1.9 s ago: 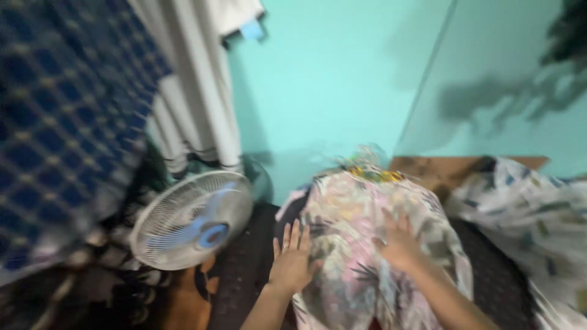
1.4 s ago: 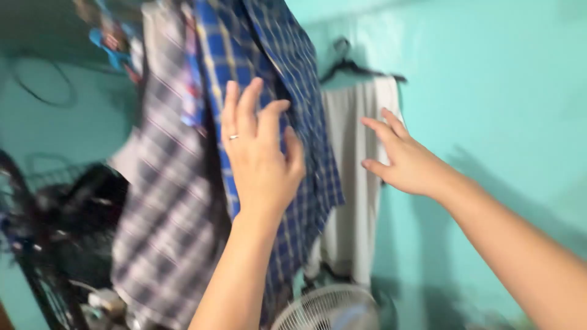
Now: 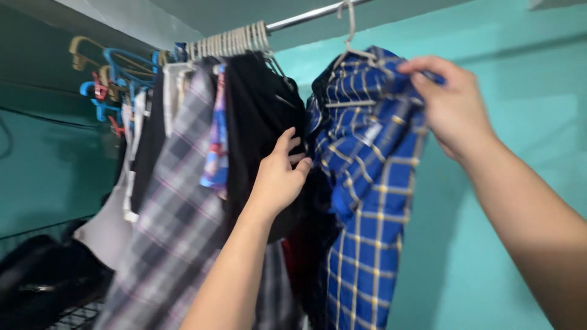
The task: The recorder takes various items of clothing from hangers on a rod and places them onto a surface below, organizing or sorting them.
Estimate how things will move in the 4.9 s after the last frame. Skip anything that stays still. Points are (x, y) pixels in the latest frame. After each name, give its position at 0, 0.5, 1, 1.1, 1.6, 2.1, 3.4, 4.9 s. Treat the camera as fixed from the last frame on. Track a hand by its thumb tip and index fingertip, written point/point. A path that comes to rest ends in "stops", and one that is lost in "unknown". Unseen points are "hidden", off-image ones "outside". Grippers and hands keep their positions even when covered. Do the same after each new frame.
blue plaid shirt on hanger: (367, 192) outside outside outside outside outside outside outside
left hand: (307, 161)/(292, 126) (385, 253)/(371, 225) outside outside outside outside outside outside
right hand: (413, 77)/(401, 71) outside outside outside outside outside outside outside

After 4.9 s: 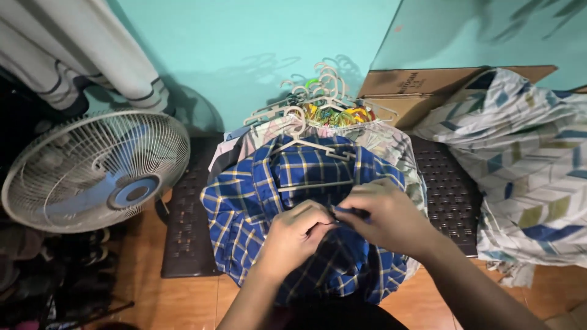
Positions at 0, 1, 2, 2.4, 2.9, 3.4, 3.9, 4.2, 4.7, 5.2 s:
blue plaid shirt on hanger: (303, 225) (307, 224) (313, 229) (314, 235) (320, 230) (316, 237) (313, 231) (309, 222) (315, 242) (316, 240)
left hand: (331, 224)/(327, 221) (326, 240)/(331, 233) (285, 137)/(279, 129) (295, 148)/(295, 152) (287, 188)/(273, 185) (235, 150)/(224, 135) (282, 165)/(263, 168) (267, 148)/(267, 143) (295, 226)/(303, 210) (329, 223)/(330, 214)
right hand: (342, 219)/(346, 214) (342, 208)/(337, 212) (302, 122)/(307, 124) (313, 142)/(311, 126) (338, 184)/(341, 167) (380, 181)/(372, 165) (390, 152)/(376, 140) (382, 129)/(367, 126) (372, 210)/(356, 202) (356, 221)/(351, 205)

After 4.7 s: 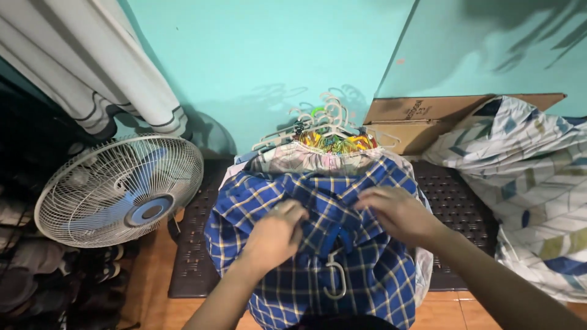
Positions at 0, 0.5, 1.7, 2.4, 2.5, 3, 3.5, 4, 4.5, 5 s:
blue plaid shirt on hanger: (316, 248) (318, 242) (315, 238) (314, 239) (315, 239) (326, 226) (348, 174) outside stops
left hand: (297, 230)/(305, 215) (330, 228)/(331, 219) (315, 247)/(323, 236) (323, 220)/(322, 208) (321, 198)/(315, 188) (271, 210)/(270, 192) (263, 147)/(258, 149) (297, 188)/(279, 162) (269, 181)/(239, 146) outside
right hand: (374, 217)/(357, 209) (358, 228)/(352, 212) (350, 233)/(348, 226) (351, 235)/(346, 219) (353, 210)/(353, 194) (378, 210)/(375, 197) (381, 121)/(379, 116) (346, 192)/(342, 165) (338, 168)/(338, 130) (161, 89)/outside

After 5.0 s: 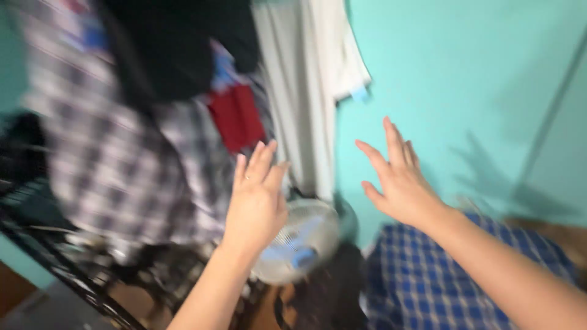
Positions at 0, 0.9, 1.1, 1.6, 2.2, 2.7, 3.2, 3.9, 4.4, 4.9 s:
black shorts on hanger: (174, 46) (174, 46) (188, 58) (261, 31) (477, 243) (490, 305) (522, 302) stops
blue and red floral shorts on hanger: (223, 66) (223, 66) (223, 66) (223, 66) (223, 66) (223, 66) (223, 66) (223, 66) (255, 84) (288, 61)
left hand: (273, 199)/(285, 166) (110, 2)/outside (165, 20)/outside (235, 31)/(232, 5) (396, 181)/(398, 175) (413, 253)/(404, 255) (408, 260)/(385, 231) (318, 119)/(306, 84) (221, 53)/(182, 20) (232, 55)/(221, 16)
right hand: (366, 182)/(362, 140) outside outside outside outside outside (504, 295)/(527, 272) (346, 114)/(345, 55) outside outside

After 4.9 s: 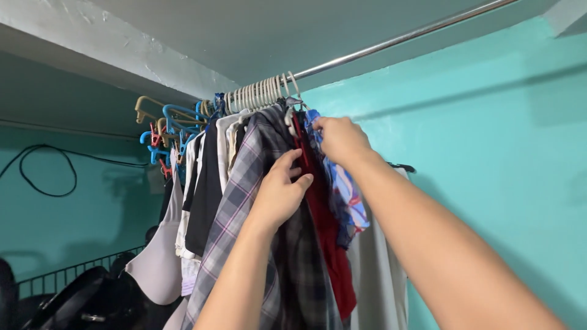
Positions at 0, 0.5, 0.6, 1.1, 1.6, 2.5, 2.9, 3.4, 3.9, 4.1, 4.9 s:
blue and red floral shorts on hanger: (344, 188) (405, 207) (447, 246) outside outside outside outside stops
red tank top on hanger: (328, 238) (328, 238) (328, 238) (328, 238) (328, 238) (328, 238) (328, 238) (328, 238) (328, 238) (328, 238) (344, 250)
left hand: (309, 178)/(301, 152) (336, 192)/(328, 166) (348, 201)/(338, 175) (476, 329)/(448, 297) outside outside outside outside (299, 214)/(250, 178) (293, 185)/(245, 150) (323, 206)/(300, 168)
right hand: (326, 140)/(317, 125) (457, 134)/(431, 119) (519, 157)/(489, 145) outside unknown

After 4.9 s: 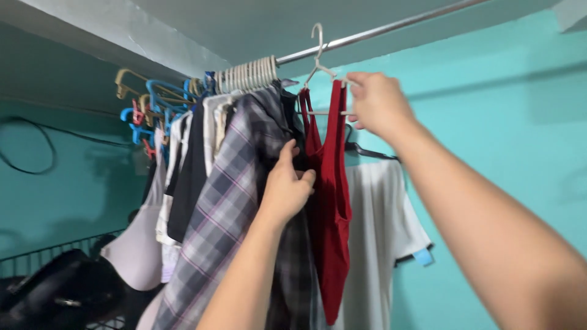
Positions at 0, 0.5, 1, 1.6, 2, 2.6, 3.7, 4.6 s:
red tank top on hanger: (328, 211) outside outside outside outside outside hidden hidden
gray plaid shirt on hanger: (229, 211) (229, 211) (229, 211) (229, 211) (229, 211) (229, 211) (299, 240) (364, 218)
left hand: (312, 173)/(292, 140) (381, 253)/(364, 234) outside outside outside outside (275, 207)/(241, 164) (330, 206)/(314, 176)
right hand: (356, 96)/(347, 77) outside outside outside outside outside (301, 127)/(309, 97) (388, 74)/(377, 71)

